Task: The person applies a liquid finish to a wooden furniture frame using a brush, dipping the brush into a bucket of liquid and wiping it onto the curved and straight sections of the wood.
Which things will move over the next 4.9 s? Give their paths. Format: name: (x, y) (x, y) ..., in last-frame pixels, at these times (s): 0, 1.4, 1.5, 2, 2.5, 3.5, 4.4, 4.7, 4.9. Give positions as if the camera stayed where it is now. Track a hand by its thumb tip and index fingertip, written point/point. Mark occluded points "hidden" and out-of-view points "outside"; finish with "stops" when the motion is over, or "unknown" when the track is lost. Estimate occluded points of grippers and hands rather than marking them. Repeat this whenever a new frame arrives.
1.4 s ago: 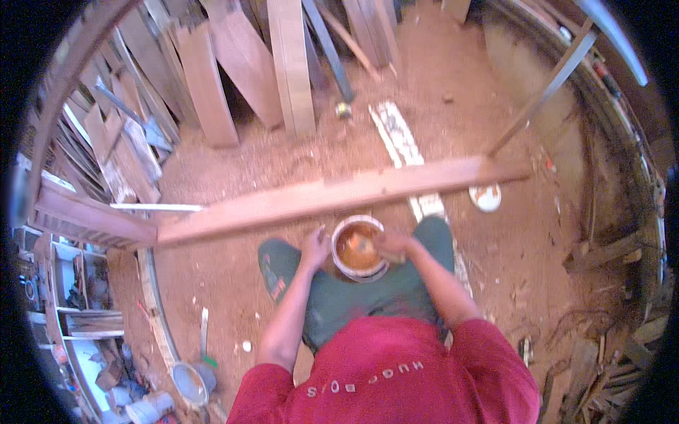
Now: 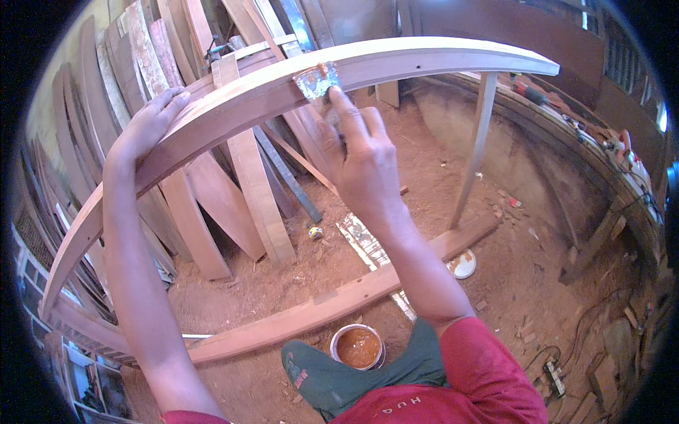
putty knife with wooden handle: (324, 98) (365, 87) (364, 97) (394, 86) (419, 73) (358, 127) (306, 222) (441, 86) (415, 80)
right hand: (327, 127)/(337, 91) (360, 118)/(367, 88) (364, 119)/(371, 90) (390, 107)/(399, 82) (413, 97)/(418, 75) (356, 94)/(367, 109) (299, 143)/(303, 136) (432, 102)/(444, 80) (412, 101)/(427, 76)

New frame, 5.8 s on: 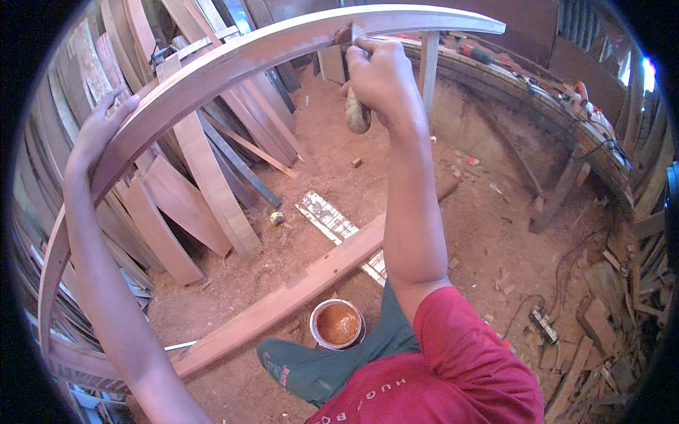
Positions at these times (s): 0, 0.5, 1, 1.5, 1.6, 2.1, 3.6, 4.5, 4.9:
putty knife with wooden handle: (353, 85) (366, 45) (340, 70) (357, 86) (353, 91) (385, 40) (413, 32) (435, 33) (428, 29)
right hand: (354, 51)/(353, 46) (362, 65)/(369, 42) (343, 82)/(353, 57) (347, 55)/(352, 45) (341, 64)/(345, 52) (384, 50)/(388, 34) (413, 42)/(416, 31) (432, 39)/(435, 29) (426, 40)/(428, 29)

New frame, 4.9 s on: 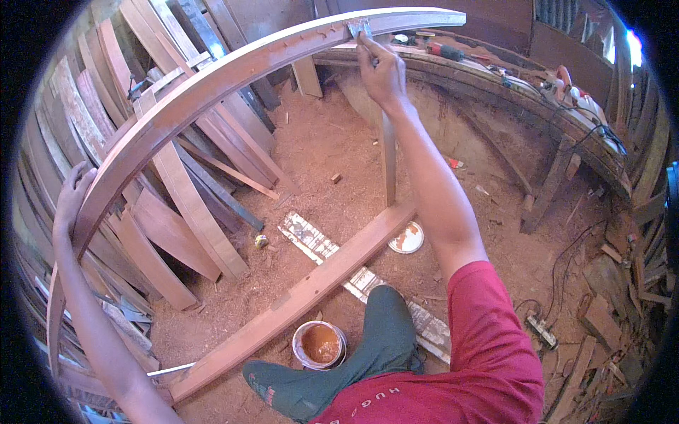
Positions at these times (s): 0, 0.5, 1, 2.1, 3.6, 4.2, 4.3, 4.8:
putty knife with wooden handle: (363, 37) (366, 61) (314, 90) (382, 35) (401, 30) (409, 49) (407, 49) (379, 51)
left hand: (89, 171)/(84, 163) (92, 167)/(84, 154) (99, 158)/(91, 143) (79, 185)/(74, 175) (79, 187)/(75, 179) (85, 179)/(80, 170) (88, 176)/(83, 166) (94, 165)/(87, 154)
right hand: (360, 50)/(363, 37) (354, 30)/(359, 36) (297, 52)/(305, 66) (379, 41)/(381, 33) (398, 37)/(402, 27) (401, 29)/(400, 28) (395, 30)/(392, 31) (358, 34)/(357, 40)

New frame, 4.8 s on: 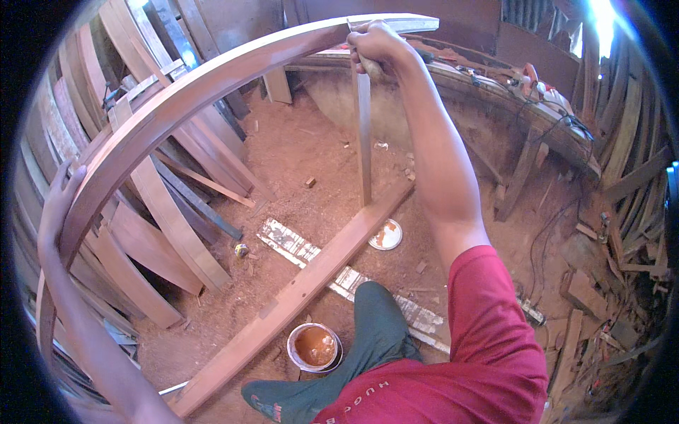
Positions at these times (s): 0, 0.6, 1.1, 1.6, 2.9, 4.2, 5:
putty knife with wooden handle: (363, 55) (394, 87) (392, 34) (387, 39) (401, 32) (399, 63) (404, 32)
left hand: (76, 171)/(68, 160) (67, 182)/(61, 172) (59, 198)/(55, 188) (57, 201)/(53, 192) (58, 195)/(61, 191) (57, 195)/(61, 190) (55, 201)/(62, 197)
right hand: (345, 39)/(343, 45) (397, 80)/(385, 78) (390, 39)/(395, 31) (386, 41)/(391, 33) (393, 40)/(397, 31) (391, 50)/(382, 50) (400, 36)/(404, 30)

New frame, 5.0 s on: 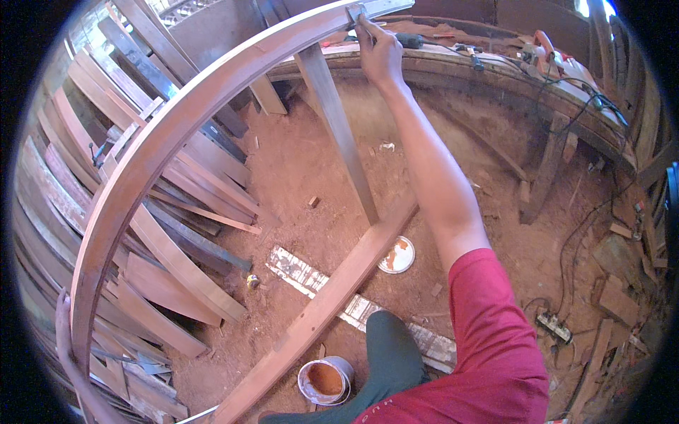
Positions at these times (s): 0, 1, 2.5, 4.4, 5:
putty knife with wooden handle: (360, 21) (376, 15) (359, 26) (333, 372) (332, 378)
right hand: (355, 28)/(361, 18) (372, 20)/(376, 9) (352, 28)/(357, 24) (336, 379)/(340, 376) (333, 379)/(333, 373)

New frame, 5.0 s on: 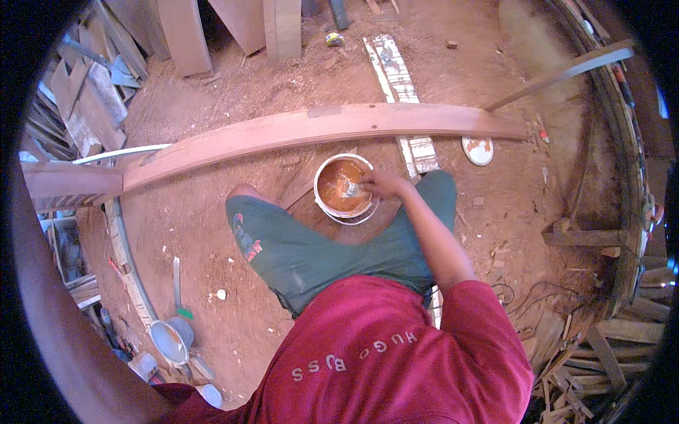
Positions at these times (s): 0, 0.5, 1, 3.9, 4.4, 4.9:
putty knife with wooden handle: (354, 189) (369, 172) hidden (380, 189) (419, 145) (402, 136)
right hand: (359, 190)/(358, 184) (376, 171)/(370, 168) unknown

